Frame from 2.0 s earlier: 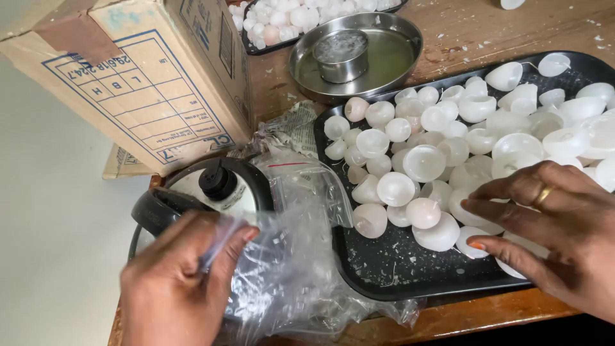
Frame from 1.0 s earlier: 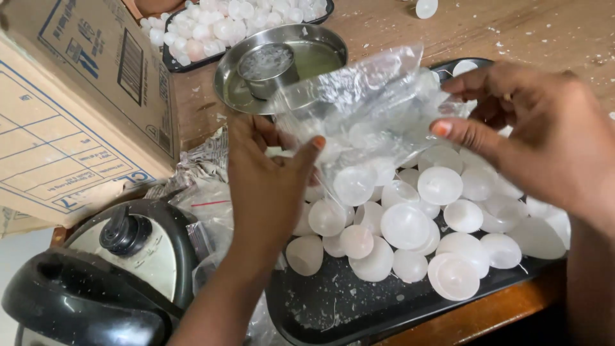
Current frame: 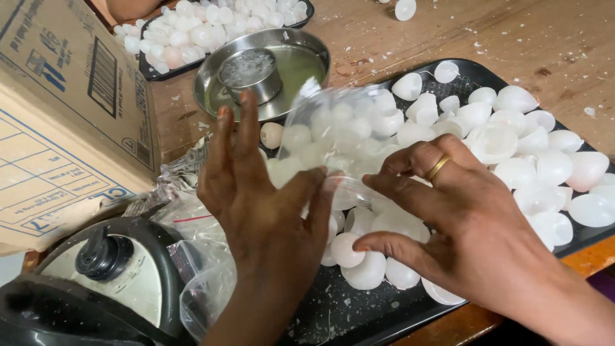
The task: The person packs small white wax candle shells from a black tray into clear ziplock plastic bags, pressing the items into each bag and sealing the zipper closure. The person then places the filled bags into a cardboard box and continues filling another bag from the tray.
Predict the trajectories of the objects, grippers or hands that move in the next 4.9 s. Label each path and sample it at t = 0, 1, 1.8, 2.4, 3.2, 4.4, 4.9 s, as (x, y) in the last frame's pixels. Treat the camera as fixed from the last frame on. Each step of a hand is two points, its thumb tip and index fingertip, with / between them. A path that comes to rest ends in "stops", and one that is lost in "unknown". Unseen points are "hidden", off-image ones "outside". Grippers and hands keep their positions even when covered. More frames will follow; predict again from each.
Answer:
clear ziplock bag: (341, 139) (346, 160) (353, 148) (381, 169) (357, 166) (352, 171) (402, 206)
white wax candle shell: hidden hidden (444, 204) (388, 192) (339, 196) hidden hidden
left hand: (330, 179)/(322, 163) (340, 219)/(337, 153) (355, 203)/(363, 160) (345, 228)/(358, 161) (326, 214)/(317, 140) (358, 243)/(383, 182) (400, 272)/(395, 207)
right hand: (368, 247)/(371, 181) (479, 161)/(461, 136) (457, 216)/(439, 177) (408, 190)/(414, 173) (412, 268)/(416, 200) (481, 269)/(473, 237) (484, 294)/(445, 217)

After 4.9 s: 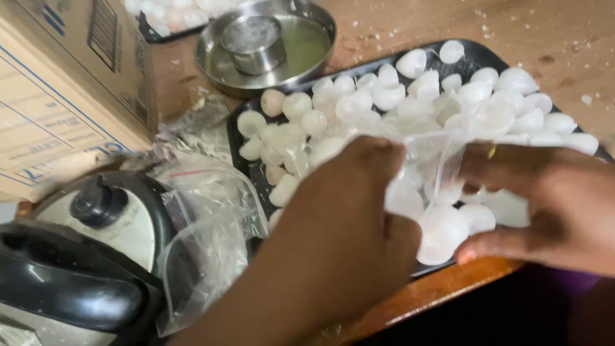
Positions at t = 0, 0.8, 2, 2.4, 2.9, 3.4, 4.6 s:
clear ziplock bag: (404, 159) (383, 172) (395, 169) (393, 124) (412, 150) (381, 134) (341, 132)
pinkish-white wax candle shell: (434, 242) (434, 242) (434, 242) (441, 255) (543, 269) hidden (341, 140)
left hand: (396, 222)/(397, 160) (403, 235)/(403, 219) (364, 198)/(378, 174) (332, 160)/(350, 86) (374, 196)/(394, 141) (377, 167)/(375, 87) (293, 133)/(347, 46)
right hand: (472, 258)/(441, 185) (577, 263)/(541, 194) (458, 289)/(445, 230) (448, 279)/(432, 234) (527, 265)/(521, 228) (421, 164)/(426, 122) (477, 269)/(441, 204)

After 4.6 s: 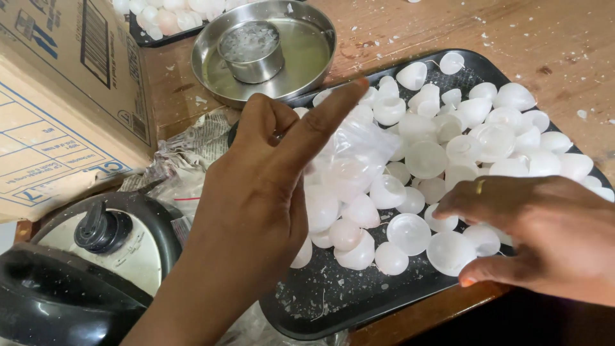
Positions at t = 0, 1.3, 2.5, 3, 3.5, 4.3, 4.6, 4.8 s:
clear ziplock bag: (346, 163) (347, 204) (388, 236) (354, 231) (364, 233) (406, 236) (405, 239) (405, 242)
pinkish-white wax candle shell: (348, 178) hidden (401, 226) (335, 217) (357, 230) hidden hidden hidden
left hand: (298, 161)/(351, 84) (365, 194)/(364, 180) (321, 175)/(324, 150) (323, 181)/(310, 154) (330, 174)/(318, 185) (374, 205)/(377, 199) (375, 205)/(373, 196) (379, 207)/(374, 198)
right hand: (473, 277)/(438, 214) (434, 199)/(417, 173) (480, 188)/(463, 146) (399, 236)/(384, 141) (427, 256)/(401, 194) (405, 195)/(388, 140) (412, 187)/(399, 162) (410, 191)/(398, 179)

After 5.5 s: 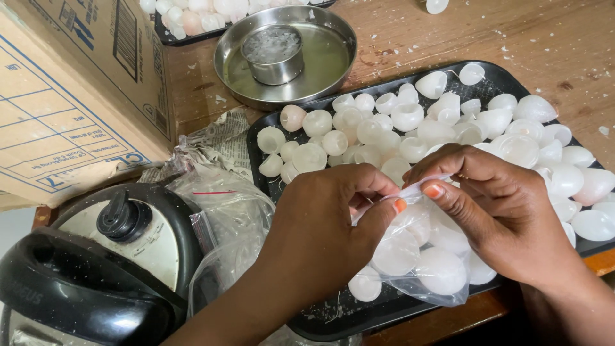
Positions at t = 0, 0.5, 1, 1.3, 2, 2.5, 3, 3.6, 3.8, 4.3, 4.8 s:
left hand: (392, 210)/(388, 202) (396, 211)/(390, 204) (397, 222)/(386, 210) (394, 216)/(388, 209) (396, 219)/(388, 212) (400, 220)/(392, 200) (383, 223)/(372, 211) (394, 228)/(386, 211) (393, 230)/(386, 213) (390, 225)/(377, 211) (394, 218)/(384, 210)
right hand: (433, 192)/(423, 187) (426, 202)/(418, 191) (428, 203)/(418, 196) (427, 202)/(414, 193) (425, 206)/(415, 197) (429, 197)/(423, 191) (428, 200)/(428, 193) (418, 218)/(414, 206) (414, 216)/(409, 205) (431, 208)/(427, 189) (427, 208)/(426, 191)

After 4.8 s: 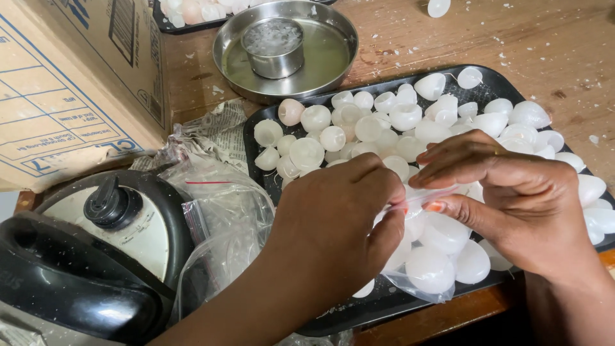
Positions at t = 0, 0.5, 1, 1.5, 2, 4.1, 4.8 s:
clear ziplock bag: (425, 243) (445, 222) (443, 207) (460, 178) (411, 156) (567, 281) outside
left hand: (401, 215)/(391, 206) (393, 198)/(383, 194) (378, 194)/(352, 198) (438, 243)/(387, 159) (412, 185)/(391, 147) unknown
right hand: (433, 206)/(433, 189) (513, 154)/(517, 147) (529, 130)/(526, 133) (539, 118)/(520, 142) (441, 193)/(410, 143) (581, 306)/(578, 285) outside

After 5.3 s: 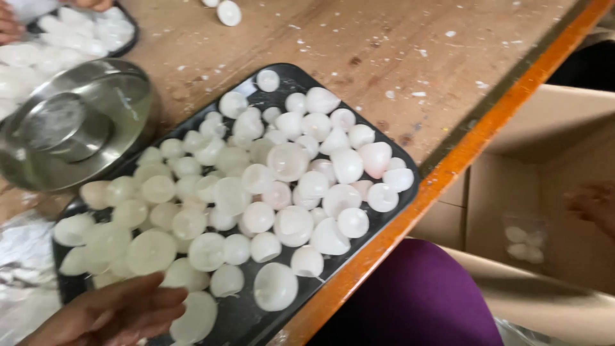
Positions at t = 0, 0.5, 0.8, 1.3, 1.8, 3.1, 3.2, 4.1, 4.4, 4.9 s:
clear ziplock bag: outside outside outside outside (156, 286) (155, 212) (149, 205) (75, 219) (110, 224) (96, 218)
left hand: (117, 306)/(132, 271) (55, 317)/(45, 262) outside/(11, 301) outside outside (163, 264)/(150, 273) (156, 256)/(150, 266) (104, 249)/(108, 223) (124, 246)/(107, 239) (90, 250)/(86, 226)
right hand: (551, 204)/(549, 190) (373, 228)/(362, 216) (255, 301)/(226, 249) (244, 294)/(222, 250) (184, 298)/(173, 236) (274, 207)/(271, 172) (283, 210)/(279, 173) (272, 246)/(243, 226) (272, 272)/(237, 248) (247, 335)/(211, 323)

